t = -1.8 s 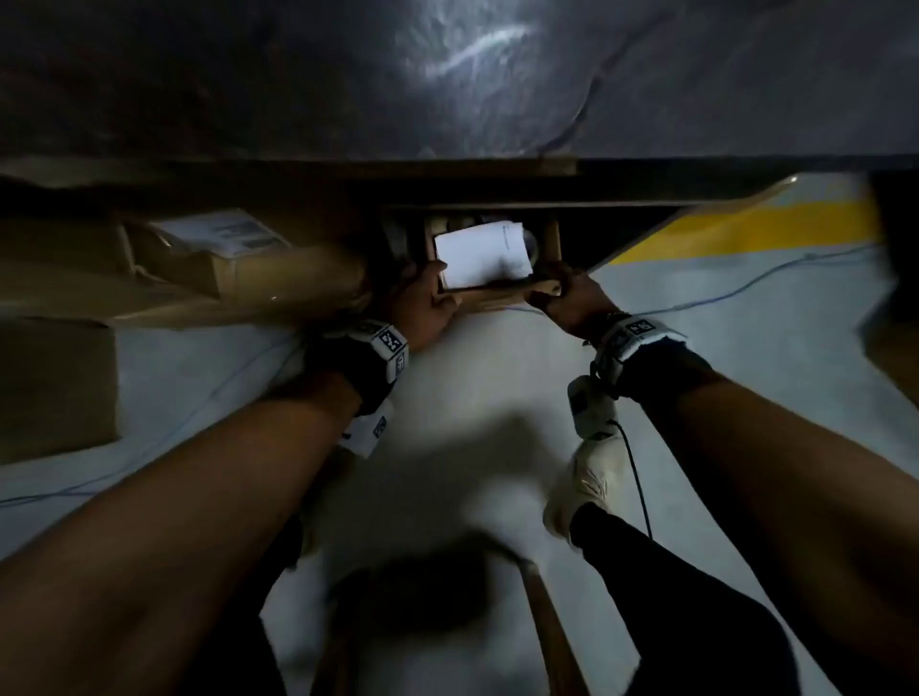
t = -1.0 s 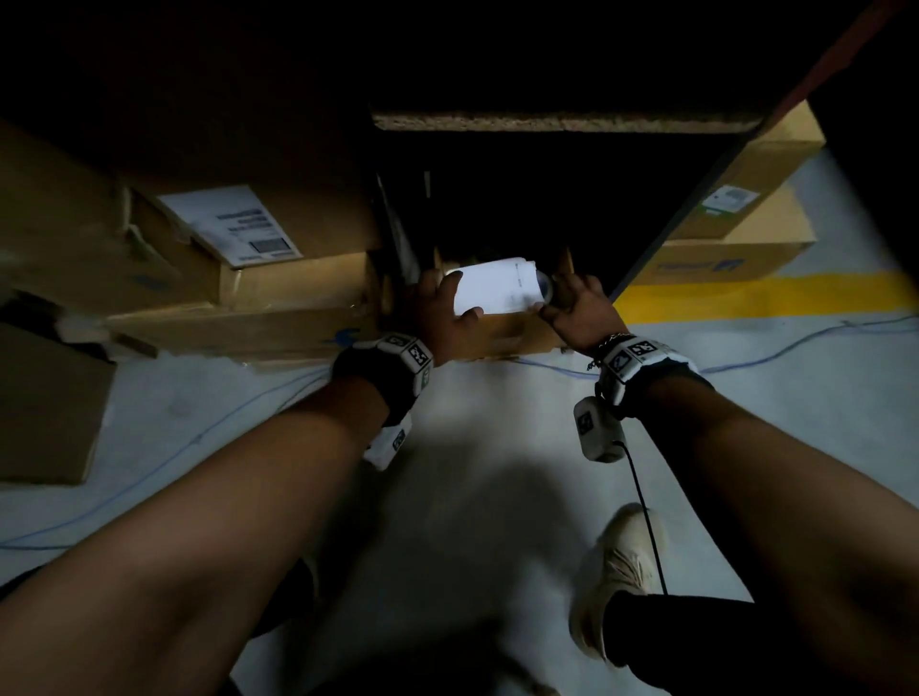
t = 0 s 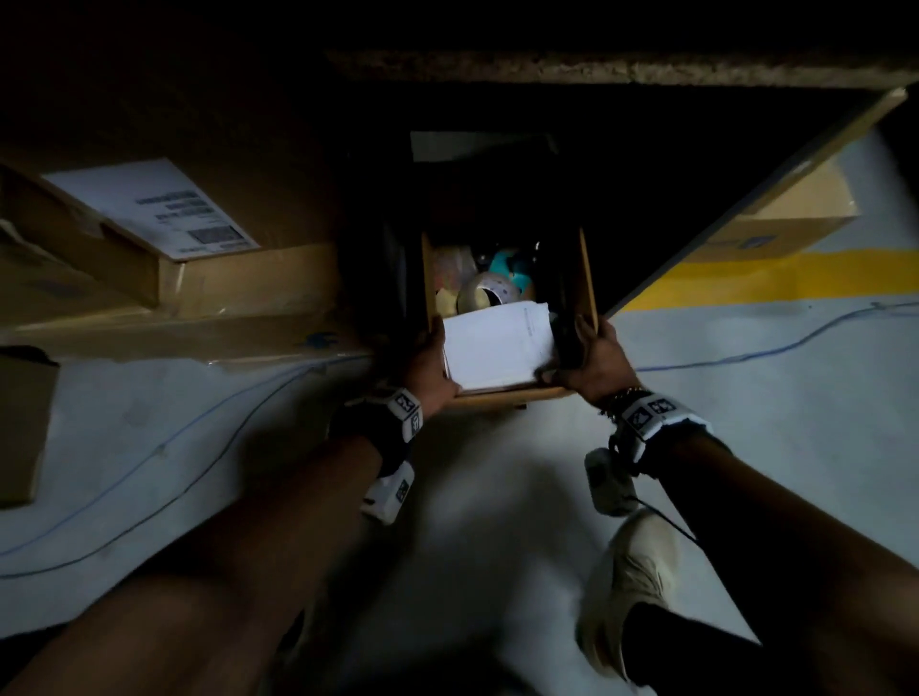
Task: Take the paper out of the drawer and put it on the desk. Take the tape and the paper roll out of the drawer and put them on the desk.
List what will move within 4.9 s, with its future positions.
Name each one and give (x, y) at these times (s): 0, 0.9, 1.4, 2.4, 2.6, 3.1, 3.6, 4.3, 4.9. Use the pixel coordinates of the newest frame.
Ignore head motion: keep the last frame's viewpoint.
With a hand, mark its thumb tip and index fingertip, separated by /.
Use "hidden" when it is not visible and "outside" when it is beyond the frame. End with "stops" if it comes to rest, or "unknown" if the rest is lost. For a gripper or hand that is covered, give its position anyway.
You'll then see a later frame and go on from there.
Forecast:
brown cardboard box drawer: (510, 309) (506, 368) (504, 368) (514, 381) stops
stack of white papers: (498, 346) (524, 466) (524, 463) (501, 404) hidden hidden hidden hidden hidden
thick clear tape roll: hidden hidden hidden (476, 476) (476, 476) (476, 476) (476, 476) (476, 476) (501, 458)
left hand: (463, 385)/(435, 317) (493, 485)/(499, 450) (503, 466)/(513, 462) (447, 499)/(509, 400) unknown
right hand: (544, 378)/(578, 319) (587, 499)/(607, 465) (567, 524)/(577, 489) (561, 476)/(509, 427) unknown

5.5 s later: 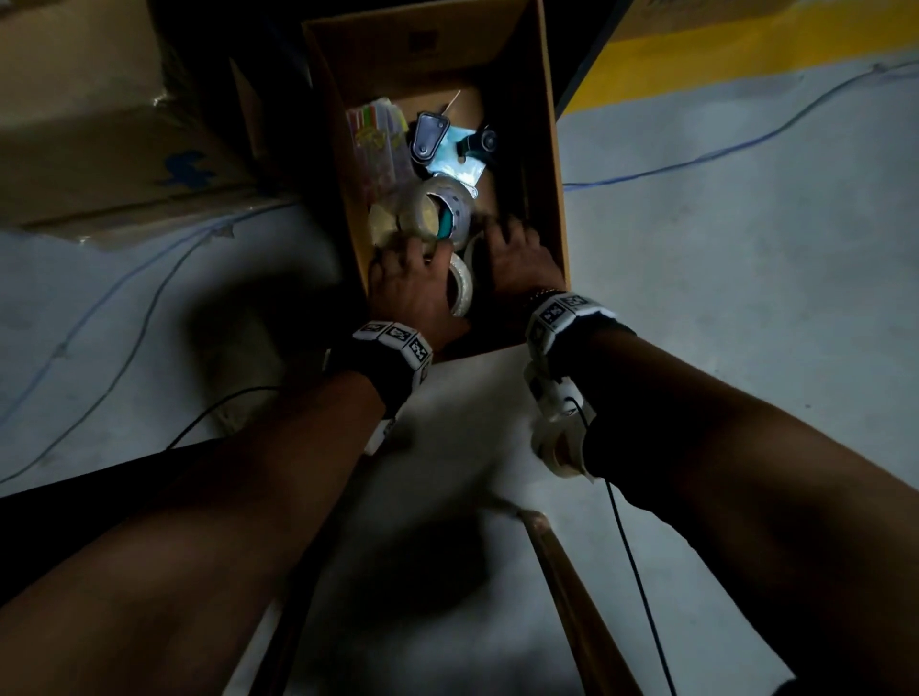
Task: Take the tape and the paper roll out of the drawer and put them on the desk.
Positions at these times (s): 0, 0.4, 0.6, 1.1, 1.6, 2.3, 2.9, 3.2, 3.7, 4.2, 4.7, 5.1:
thick clear tape roll: (448, 284) (434, 248) (433, 219) hidden hidden hidden hidden hidden hidden hidden hidden hidden
clear tape roll with blue core: (485, 263) (486, 260) (497, 236) hidden hidden hidden hidden hidden hidden hidden hidden hidden
thin clear tape roll: (437, 212) (437, 212) (437, 212) (437, 212) (437, 212) (437, 212) (437, 212) (437, 216) (432, 218) (464, 168) hidden hidden
left hand: (468, 326)/(446, 247) (460, 297)/(441, 197) (464, 288)/(436, 151) unknown
right hand: (478, 273)/(490, 217) (477, 290)/(498, 223) (484, 285)/(519, 185) unknown

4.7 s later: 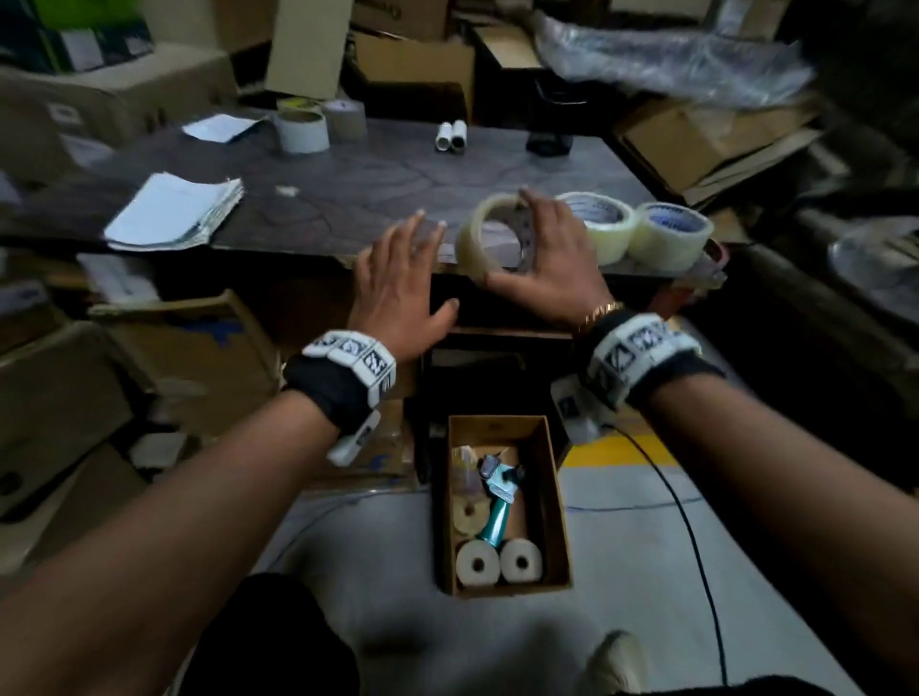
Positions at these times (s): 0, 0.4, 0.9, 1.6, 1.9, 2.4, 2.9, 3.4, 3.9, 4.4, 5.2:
thin clear tape roll: (495, 238) (499, 210) (516, 214) stops
white paper roll: (478, 564) (478, 564) (478, 564) (478, 564) (478, 564) (478, 564) (478, 564) (486, 568) (488, 563) (491, 562) (494, 510)
white paper roll: (521, 561) (521, 561) (521, 561) (521, 561) (514, 552) (512, 552) (522, 534) (545, 552) (543, 552) (543, 551) (542, 542)
left hand: (456, 302)/(439, 222) (463, 267)/(447, 184) (497, 307)/(486, 246) (488, 527)/(487, 488) (483, 558)/(474, 518) (481, 564)/(476, 522) (482, 567)/(479, 526) (485, 562)/(488, 552) (488, 553)/(483, 534) (489, 581)/(493, 547) (503, 543)/(500, 487)
right hand: (486, 274)/(525, 194) (482, 213)/(524, 169) (523, 256)/(538, 216) (529, 531)/(538, 503) (509, 554)/(518, 534) (510, 541)/(517, 528) (518, 569)/(538, 518) (540, 580)/(564, 540) (539, 579)/(564, 539) (538, 578)/(563, 536) (534, 566)/(561, 519)

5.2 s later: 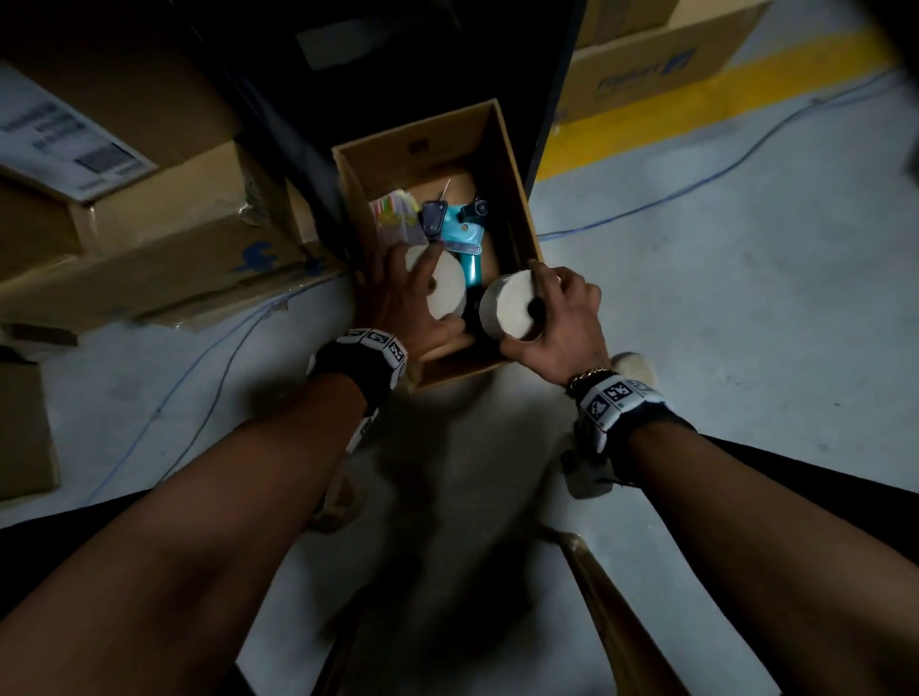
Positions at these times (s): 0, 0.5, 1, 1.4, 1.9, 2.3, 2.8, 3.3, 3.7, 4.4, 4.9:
white paper roll: (435, 281) (410, 278) outside hidden hidden hidden hidden hidden hidden hidden hidden
white paper roll: (513, 306) (507, 267) outside hidden hidden hidden hidden hidden hidden hidden hidden
packet of colored pens: (398, 220) (398, 220) (398, 220) (398, 220) (398, 220) (398, 220) (398, 220) (398, 220) (393, 220) (396, 211) (402, 192)
left hand: (458, 323)/(437, 245) (437, 314)/(395, 219) (125, 5)/outside unknown
right hand: (504, 343)/(536, 266) (477, 297)/(513, 209) (304, 47)/outside unknown

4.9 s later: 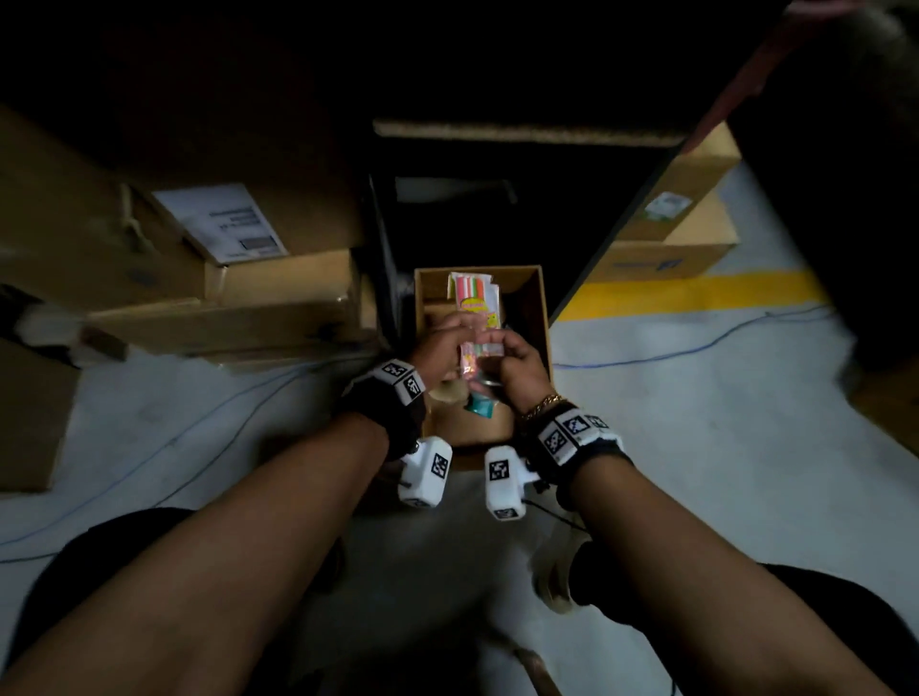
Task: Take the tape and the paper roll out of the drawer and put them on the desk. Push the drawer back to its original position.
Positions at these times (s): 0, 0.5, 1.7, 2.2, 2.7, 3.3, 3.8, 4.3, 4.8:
brown cardboard box drawer: (484, 359) (484, 359) (484, 359) (484, 359) (484, 359) (483, 362) (476, 313) (476, 295) (477, 295)
packet of colored pens: (475, 323) (362, 212) outside outside stops
left hand: (481, 335)/(488, 320) (356, 295)/(379, 227) outside (173, 6)/outside (454, 368)/(442, 358) (473, 442)/(432, 401) (461, 356)/(414, 314) (462, 283)/(428, 264) (466, 281)/(426, 251)
right hand: (483, 369)/(476, 347) (379, 309)/(355, 275) outside (346, 120)/(335, 66) (516, 372)/(518, 358) (510, 454)/(535, 411) (504, 351)/(535, 315) (495, 285)/(522, 260) (502, 299)/(530, 264)

